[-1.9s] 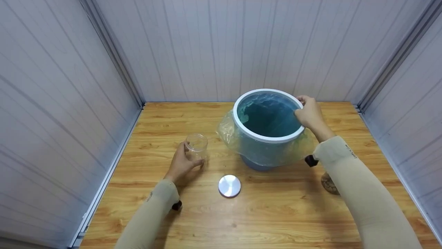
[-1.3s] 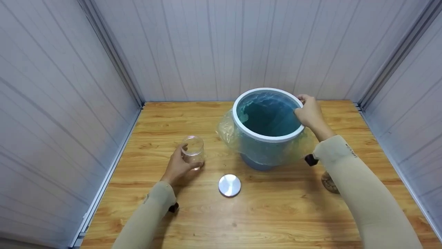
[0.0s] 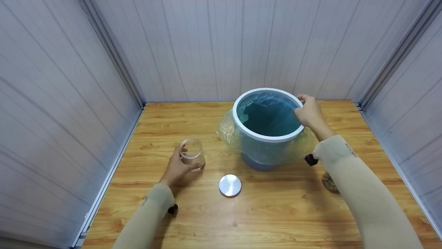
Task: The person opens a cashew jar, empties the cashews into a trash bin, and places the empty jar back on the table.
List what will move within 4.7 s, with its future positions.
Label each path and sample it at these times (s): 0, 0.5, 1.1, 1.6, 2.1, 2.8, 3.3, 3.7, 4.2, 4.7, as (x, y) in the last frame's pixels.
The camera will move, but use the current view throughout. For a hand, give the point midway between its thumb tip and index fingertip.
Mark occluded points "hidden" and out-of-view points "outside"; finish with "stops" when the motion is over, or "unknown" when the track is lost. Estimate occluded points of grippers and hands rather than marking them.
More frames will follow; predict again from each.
left hand: (191, 153) (188, 150) (186, 148) (186, 143) (187, 137) (188, 130) (190, 124) (193, 121) (199, 120) (205, 120)

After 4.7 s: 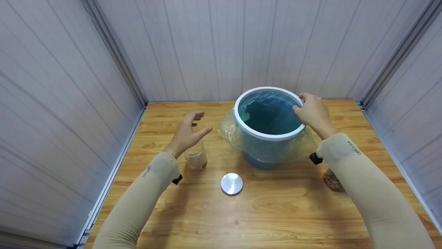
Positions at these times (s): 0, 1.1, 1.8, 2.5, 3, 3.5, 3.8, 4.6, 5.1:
clear jar of cashews: (333, 181) (333, 181) (333, 181) (333, 181) (333, 181) (333, 181) (333, 181) (330, 172) (318, 162)
silver lid with printed label: hidden (344, 169) (344, 169) (344, 169) (344, 169) (344, 169) (344, 169) (343, 166) (328, 153)
left hand: (207, 119) (214, 125) (218, 132) (221, 139) (225, 143) (228, 148) (230, 151) (234, 158) (240, 161)
right hand: (294, 101) (308, 100) (316, 115) (318, 133) (322, 146) (325, 157) (327, 161) (332, 165) (323, 156)

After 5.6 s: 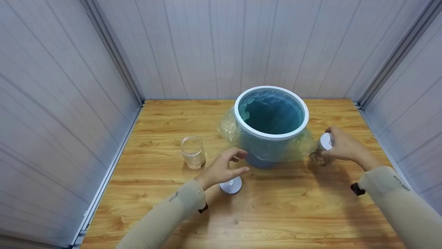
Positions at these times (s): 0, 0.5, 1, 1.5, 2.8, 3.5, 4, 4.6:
clear jar of cashews: (321, 152) (323, 143) (323, 139) (317, 146) (294, 158) (282, 163) (274, 163) (267, 166)
silver lid with printed label: (328, 142) (328, 133) (330, 127) (324, 134) (301, 149) (287, 155) (279, 154) (265, 157)
left hand: (247, 161) (252, 161) (259, 158) (263, 156) (270, 154) (271, 150) (265, 149) (255, 145)
right hand: (321, 142) (321, 132) (319, 126) (314, 135) (291, 150) (277, 157) (270, 155) (264, 160)

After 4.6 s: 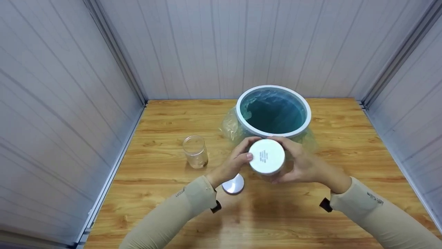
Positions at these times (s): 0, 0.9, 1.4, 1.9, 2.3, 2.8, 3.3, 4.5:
silver lid with printed label: (267, 156) (259, 157) (256, 159) (256, 159) (257, 159) (257, 157) (257, 155) (253, 156)
left hand: (257, 144) (257, 146) (262, 157) (263, 155) (264, 155) (263, 153) (264, 150) (260, 154)
right hand: (266, 159) (262, 165) (260, 166) (260, 167) (260, 168) (261, 168) (261, 165) (259, 164)

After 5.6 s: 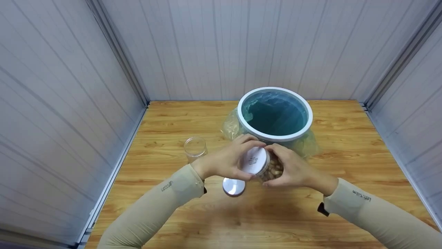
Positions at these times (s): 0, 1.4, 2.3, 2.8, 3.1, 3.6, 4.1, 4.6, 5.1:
silver lid with printed label: (254, 160) (254, 160) (254, 159) (253, 160) (252, 162) (252, 162) (247, 157) (236, 157) (227, 163)
left hand: (258, 160) (257, 159) (256, 160) (257, 160) (256, 161) (255, 163) (250, 155) (239, 156) (230, 162)

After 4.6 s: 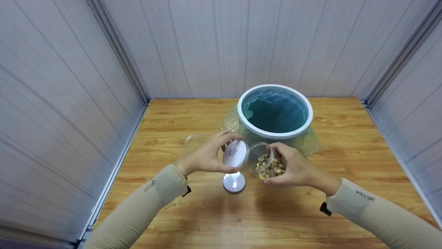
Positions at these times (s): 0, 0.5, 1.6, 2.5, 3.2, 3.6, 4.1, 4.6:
clear jar of cashews: (267, 163) (265, 161) (266, 158) (268, 155) (269, 155) (269, 154) (269, 153) (271, 151)
silver lid with printed label: (235, 154) (227, 161) (216, 173) (212, 181) (211, 183) stops
left hand: (238, 154) (230, 160) (217, 173) (215, 180) (212, 184) (212, 184) (213, 184) (216, 177)
right hand: (263, 164) (263, 164) (263, 160) (265, 157) stops

